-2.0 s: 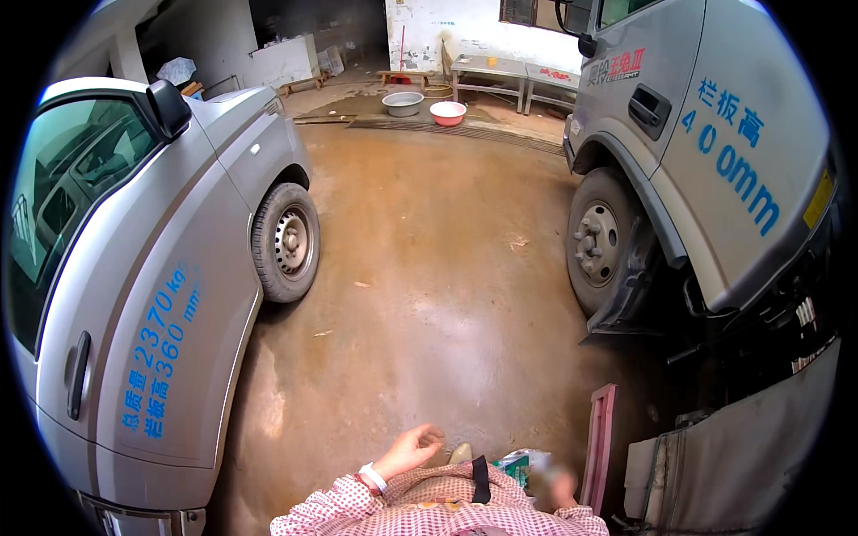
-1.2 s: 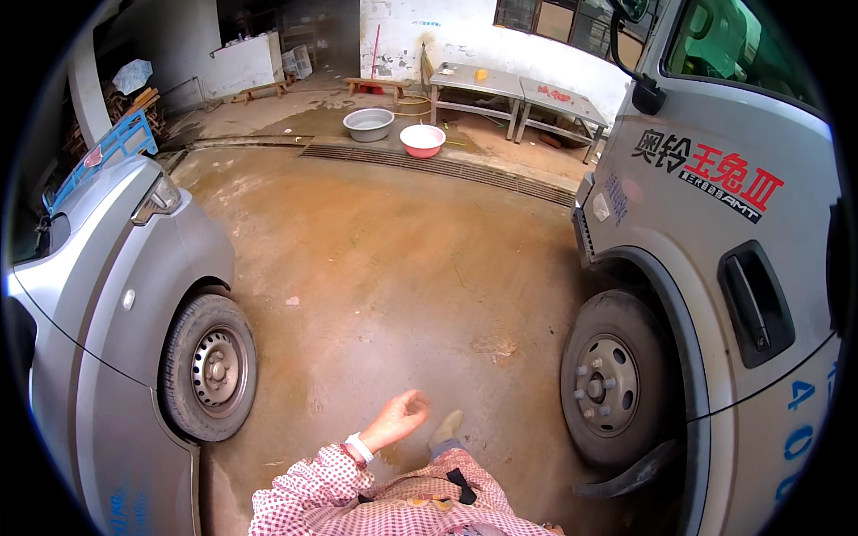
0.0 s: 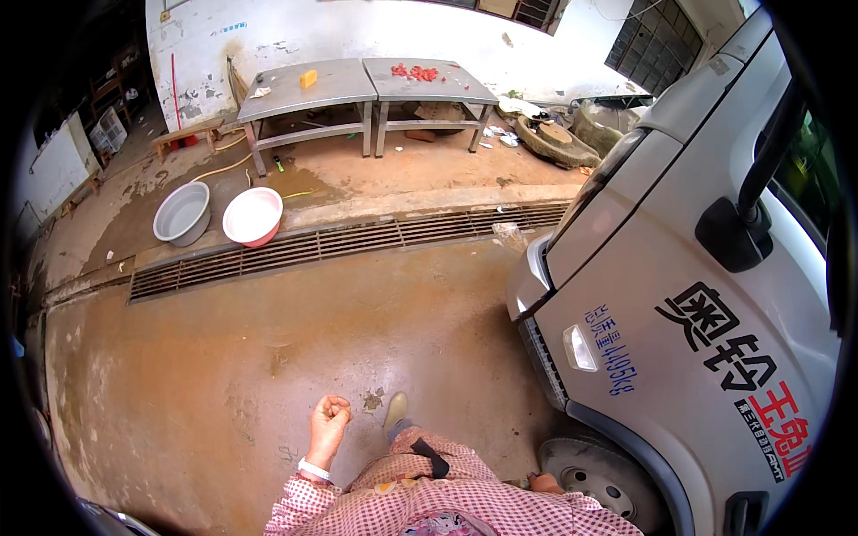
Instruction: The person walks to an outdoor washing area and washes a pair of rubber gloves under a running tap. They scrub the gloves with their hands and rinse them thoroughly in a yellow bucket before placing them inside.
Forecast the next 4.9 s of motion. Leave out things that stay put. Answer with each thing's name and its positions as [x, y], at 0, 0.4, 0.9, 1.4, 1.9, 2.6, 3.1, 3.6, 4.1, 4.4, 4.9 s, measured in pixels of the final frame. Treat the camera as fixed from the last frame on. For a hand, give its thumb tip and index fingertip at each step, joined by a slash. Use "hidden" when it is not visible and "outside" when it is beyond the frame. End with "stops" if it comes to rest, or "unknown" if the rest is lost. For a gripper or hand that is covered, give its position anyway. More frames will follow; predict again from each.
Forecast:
pair of striped work gloves: [508, 385] [478, 295] [484, 257] [539, 211] [563, 233] [626, 200] [640, 212] [669, 207] [678, 209] [682, 201] [686, 193]
left hand: [346, 411]/[344, 406] [322, 294]/[319, 289] [401, 148]/[401, 145] [476, 138]/[476, 138] [536, 124]/[537, 123] [596, 143]/[597, 143] [652, 156]/[653, 156] [650, 160]/[650, 161] [668, 159]/[669, 160] [680, 165]/[681, 166] [674, 156]/[675, 157]
right hand: [527, 476]/[533, 482] [491, 295]/[495, 298] [501, 256]/[502, 259] [548, 215]/[548, 217] [569, 231]/[569, 238] [630, 203]/[630, 205] [643, 211]/[643, 217] [673, 209]/[672, 210] [678, 208]/[677, 210] [686, 207]/[685, 209] [692, 196]/[692, 196]

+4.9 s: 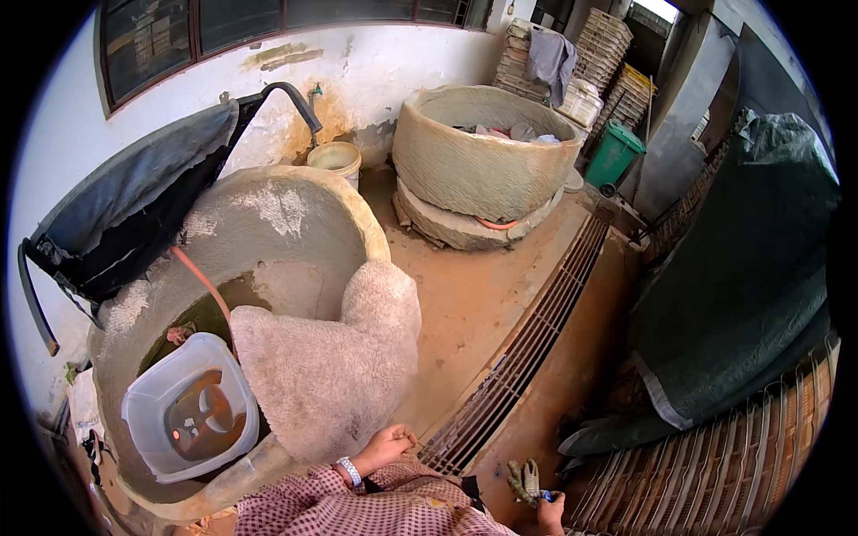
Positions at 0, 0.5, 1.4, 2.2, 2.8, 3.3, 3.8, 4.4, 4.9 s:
pair of striped work gloves: [527, 485] [484, 382] [393, 169] [339, 134] [331, 135] [340, 125] [324, 133] stops
left hand: [415, 441]/[419, 442] [487, 288]/[492, 289] [397, 167]/[402, 167] [345, 132]/[348, 132] [336, 131]/[340, 131] [344, 121]/[348, 123] [327, 130]/[330, 131] [329, 126]/[342, 137] [324, 129]/[326, 131]
right hand: [546, 499]/[552, 494] [581, 407]/[579, 407] [418, 161]/[408, 159] [318, 85]/[318, 83] [319, 86]/[316, 84] [319, 87]/[315, 87] [342, 100]/[341, 103] [338, 123]/[337, 125] [339, 120]/[335, 121]

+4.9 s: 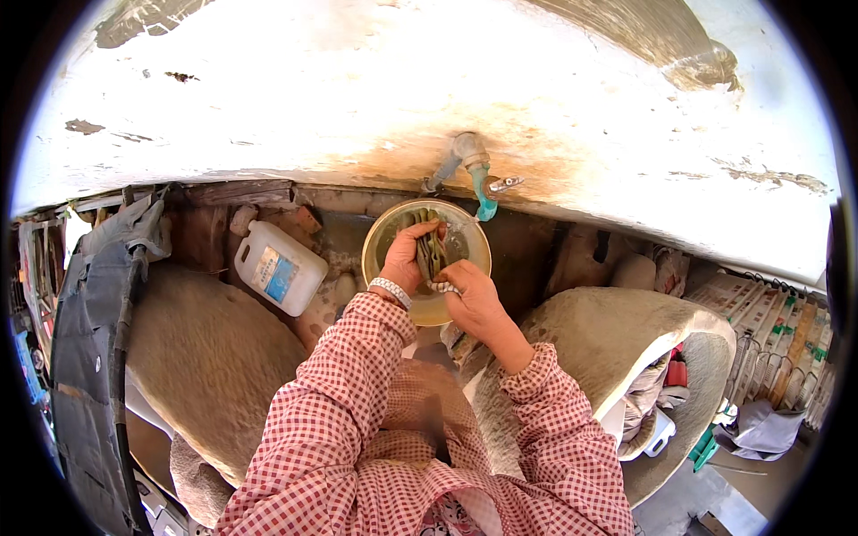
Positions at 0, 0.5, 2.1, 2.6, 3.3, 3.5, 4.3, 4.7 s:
pair of striped work gloves: [430, 252] [411, 255] [418, 238] [417, 252] [413, 254] [407, 244] [429, 262] [408, 238]
left hand: [433, 219]/[438, 218] [396, 221]/[417, 215] [411, 231]/[423, 234] [421, 232]/[431, 233] [405, 226]/[410, 237] [404, 234]/[412, 238] [402, 241]/[412, 243] [397, 232]/[415, 235]
right hand: [455, 286]/[446, 276] [399, 250]/[411, 241] [419, 228]/[418, 237] [431, 213]/[426, 224] [429, 223]/[424, 233] [414, 250]/[407, 247] [448, 250]/[450, 239] [401, 231]/[407, 232]

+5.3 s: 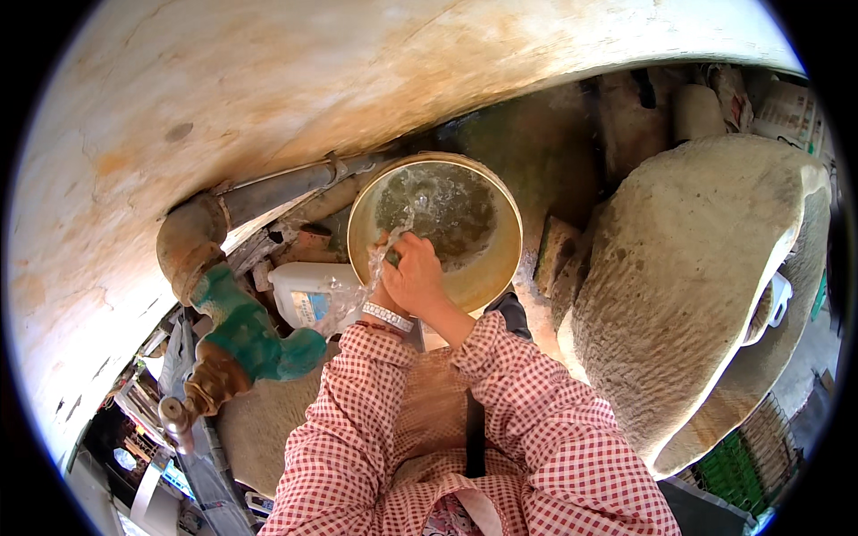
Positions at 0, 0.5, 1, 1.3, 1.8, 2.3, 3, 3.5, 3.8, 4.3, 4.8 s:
pair of striped work gloves: [393, 256] [385, 259] [379, 261] [412, 258] [414, 236] [408, 248] [403, 249] [423, 240] [391, 247] [388, 247] [421, 246]
left hand: [379, 239]/[404, 229] [360, 231]/[381, 216] [369, 229]/[390, 214] [393, 227]/[416, 217] [387, 226]/[407, 220] [396, 253]/[395, 251] [381, 232]/[396, 210] [391, 207]/[415, 205] [375, 226]/[399, 211] [369, 218]/[393, 214] [389, 220]/[408, 213]
right hand: [373, 256]/[393, 244] [368, 256]/[379, 250] [373, 253]/[381, 245] [394, 198]/[413, 201] [409, 246]/[420, 227] [420, 247]/[417, 235] [376, 265]/[386, 250] [419, 204]/[430, 199] [380, 238]/[385, 224] [385, 243]/[397, 245] [411, 205]/[423, 211]

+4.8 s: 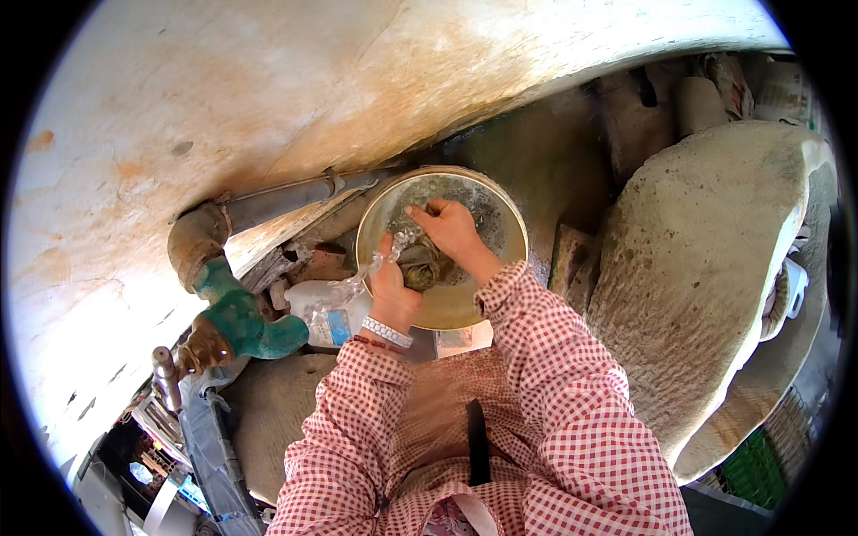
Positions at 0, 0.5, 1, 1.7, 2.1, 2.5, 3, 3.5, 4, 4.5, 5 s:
pair of striped work gloves: [422, 257] [418, 250] [368, 256] [349, 247] [409, 248] [391, 254] [362, 244] [418, 246] [375, 239] [407, 264] [390, 255]
left hand: [389, 233]/[408, 225] [397, 229]/[407, 224] [376, 246]/[371, 228] [344, 249]/[370, 235] [398, 235]/[414, 233] [378, 246]/[395, 246] [374, 242]/[394, 237] [435, 265]/[437, 251] [347, 242]/[380, 221] [375, 235]/[396, 224] [375, 244]/[387, 230]
right hand: [408, 217]/[421, 222] [410, 193]/[425, 203] [376, 215]/[385, 214] [363, 245]/[365, 246] [428, 183]/[422, 212] [384, 199]/[395, 224] [370, 213]/[389, 231] [407, 244]/[398, 218] [366, 288]/[376, 266] [383, 207]/[401, 216] [372, 223]/[390, 230]

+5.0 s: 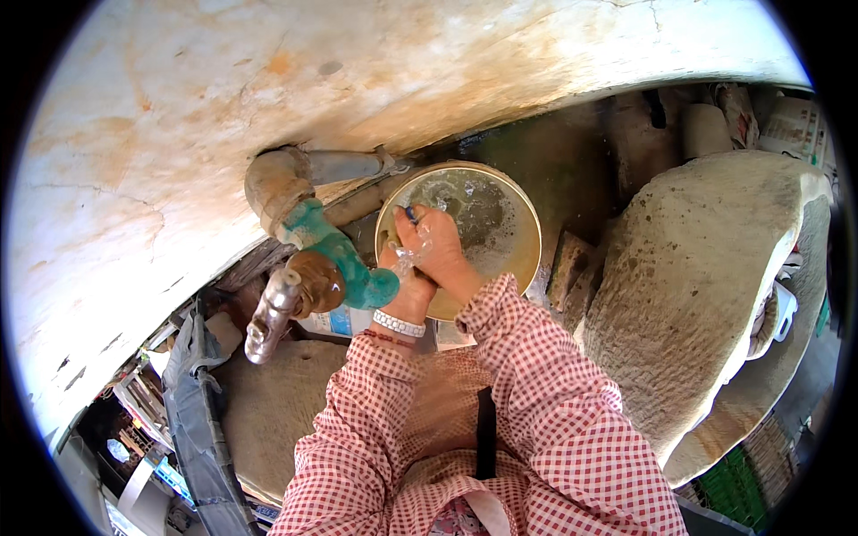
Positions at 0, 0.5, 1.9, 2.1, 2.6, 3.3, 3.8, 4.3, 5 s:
pair of striped work gloves: [408, 244] [414, 207] [458, 261] [389, 228] [388, 220] [389, 219] [412, 234] [423, 238] [475, 233]
left hand: [393, 232]/[407, 220] [375, 260]/[430, 252] [444, 244]/[446, 233] [408, 234]/[424, 222] [392, 237]/[409, 210] [395, 247]/[408, 217] [384, 235]/[407, 218] [405, 232]/[418, 225] [428, 237]/[429, 219]
right hand: [395, 210]/[409, 219] [390, 271]/[390, 252] [476, 193]/[432, 187] [432, 256]/[417, 231] [387, 243]/[401, 201] [380, 253]/[398, 204] [402, 331]/[408, 265] [426, 271]/[440, 236] [505, 218]/[499, 199]

